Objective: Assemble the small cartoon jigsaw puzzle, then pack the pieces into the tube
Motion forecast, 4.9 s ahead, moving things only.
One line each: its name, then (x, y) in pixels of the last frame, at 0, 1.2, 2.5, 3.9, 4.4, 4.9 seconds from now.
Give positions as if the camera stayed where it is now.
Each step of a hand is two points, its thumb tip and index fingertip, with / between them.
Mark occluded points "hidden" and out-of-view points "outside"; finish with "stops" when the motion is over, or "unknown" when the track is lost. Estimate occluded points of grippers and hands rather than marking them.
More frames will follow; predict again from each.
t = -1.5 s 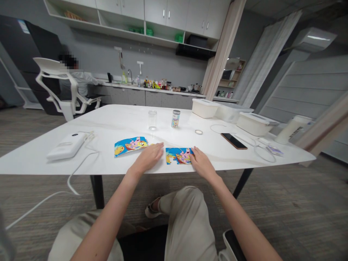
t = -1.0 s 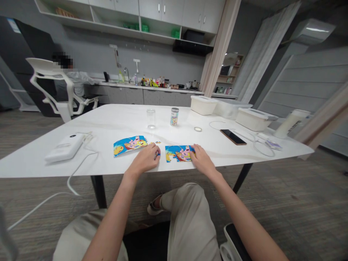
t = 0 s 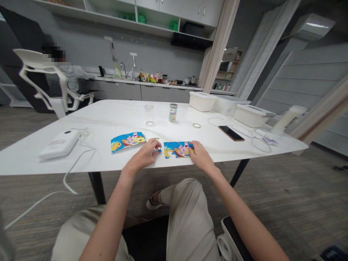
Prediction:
blue jigsaw piece: (159, 150) (171, 155) hidden hidden hidden hidden
left hand: (157, 151)/(160, 150) (174, 154)/(176, 154) (173, 164)/(176, 162) (150, 139)/(149, 140) (153, 139)/(153, 140) (158, 138)/(159, 140)
right hand: (190, 148)/(188, 144) (190, 148)/(188, 144) (184, 158)/(177, 154) (185, 157)/(179, 151) stops

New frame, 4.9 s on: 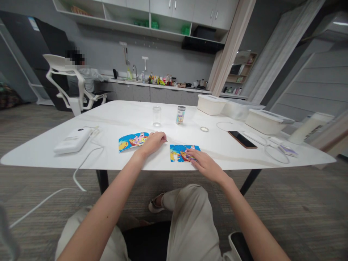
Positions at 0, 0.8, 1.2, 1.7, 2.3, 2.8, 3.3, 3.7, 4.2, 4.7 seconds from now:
yellow, red and blue jigsaw piece: (165, 141) (175, 152) (177, 154) (177, 156) hidden hidden hidden hidden hidden hidden
left hand: (164, 140)/(165, 142) (175, 153)/(175, 154) (177, 155)/(178, 155) (177, 156)/(176, 157) (170, 154)/(173, 155) (169, 162)/(173, 162) (169, 163)/(173, 164) (169, 163)/(174, 163) (170, 164)/(175, 162) (173, 168)/(179, 165)
right hand: (191, 160)/(184, 154) (191, 160)/(184, 154) (191, 159)/(185, 153) (190, 160)/(185, 154) (192, 158)/(186, 153) (185, 162)/(177, 159) (176, 161)/(175, 159) (178, 151)/(177, 151) (178, 150)/(179, 152) (180, 149)/(180, 151)

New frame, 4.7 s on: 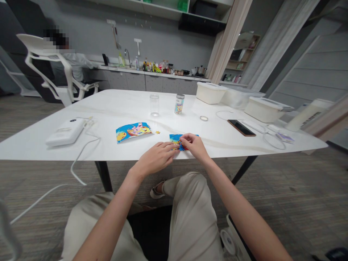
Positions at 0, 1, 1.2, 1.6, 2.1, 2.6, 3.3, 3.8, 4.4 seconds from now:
yellow, red and blue jigsaw piece: hidden (183, 138) (188, 135) (184, 130) (179, 131) (180, 135) (179, 142) stops
left hand: (174, 157)/(180, 154) (171, 153)/(173, 151) (171, 153)/(174, 150) (171, 153)/(173, 151) (169, 151)/(172, 147) (177, 151)/(178, 150) (176, 150)/(177, 151) (178, 149)/(179, 150) (180, 147)/(179, 150)
right hand: (180, 139)/(180, 140) (183, 135)/(184, 138) (188, 133)/(187, 135) (184, 130)/(183, 129) (178, 129)/(178, 130) (180, 134)/(181, 135) (180, 140)/(179, 142) stops

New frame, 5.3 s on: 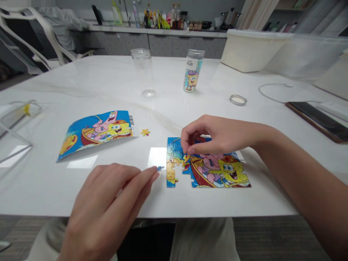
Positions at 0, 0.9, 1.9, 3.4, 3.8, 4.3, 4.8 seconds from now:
yellow, red and blue jigsaw piece: (186, 157) (186, 156) (187, 155) (185, 141) (188, 126) stops
left hand: (145, 183)/(155, 173) (179, 172)/(180, 178) (183, 174)/(179, 183) (165, 147)/(156, 157) (172, 119)/(171, 121) (178, 152)/(188, 157) (176, 154)/(185, 163)
right hand: (187, 155)/(187, 157) (186, 155)/(187, 156) (187, 156)/(188, 157) (189, 139)/(186, 140) (191, 124)/(189, 126) (195, 168)/(190, 167) (186, 170)/(189, 174)

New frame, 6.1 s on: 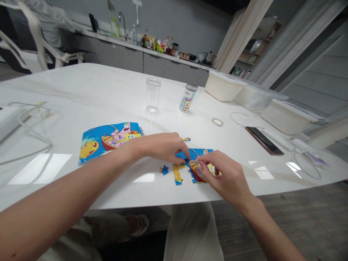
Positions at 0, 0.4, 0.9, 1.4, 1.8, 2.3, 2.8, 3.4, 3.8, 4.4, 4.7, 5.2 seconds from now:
yellow jigsaw piece: hidden hidden hidden hidden hidden (155, 142) (155, 142) (159, 143) (158, 142) (158, 141) (158, 141) (174, 149)
yellow and blue jigsaw piece: hidden (188, 166) hidden hidden hidden (180, 129) (182, 132) stops
left hand: (182, 161)/(191, 164) (182, 164)/(193, 171) (184, 168)/(193, 175) (186, 174)/(192, 181) (181, 156)/(184, 156) (163, 124)/(162, 125) (156, 132)/(149, 129) (162, 145)/(159, 141) (162, 140)/(160, 139) (160, 141)/(158, 140) (160, 140)/(157, 138) (174, 149)/(173, 149)
right hand: (203, 162)/(196, 165) (205, 176)/(196, 176) (209, 182)/(198, 180) (209, 181)/(199, 178) (220, 168)/(213, 167) (182, 124)/(179, 126) (187, 135)/(184, 134) (187, 141)/(188, 139) (189, 138)/(186, 137) (190, 137)/(186, 137) (189, 137)/(186, 138) (187, 144)/(188, 142)

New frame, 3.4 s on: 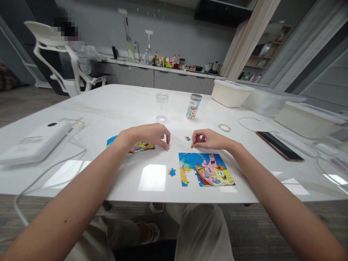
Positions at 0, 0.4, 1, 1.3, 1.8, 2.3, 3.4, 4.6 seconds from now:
yellow, red and blue jigsaw piece: (192, 145) (192, 146) (193, 145) (193, 146) (191, 148) (195, 171) (196, 170) hidden
yellow jigsaw piece: (167, 148) (166, 148) (166, 147) (167, 147) (181, 153) (187, 170) (193, 179) (166, 146)
left hand: (169, 150)/(167, 147) (169, 145)/(168, 145) (168, 146)/(166, 145) (168, 146)/(166, 144) (180, 153)/(180, 154) (184, 172)/(189, 174) (191, 179)/(196, 185) (166, 135)/(163, 136)
right hand: (193, 147)/(194, 145) (195, 143)/(192, 143) (196, 142)/(192, 143) (195, 142)/(193, 143) (193, 149)/(193, 147) (196, 171)/(196, 170) (198, 171)/(197, 169) (191, 147)/(192, 147)

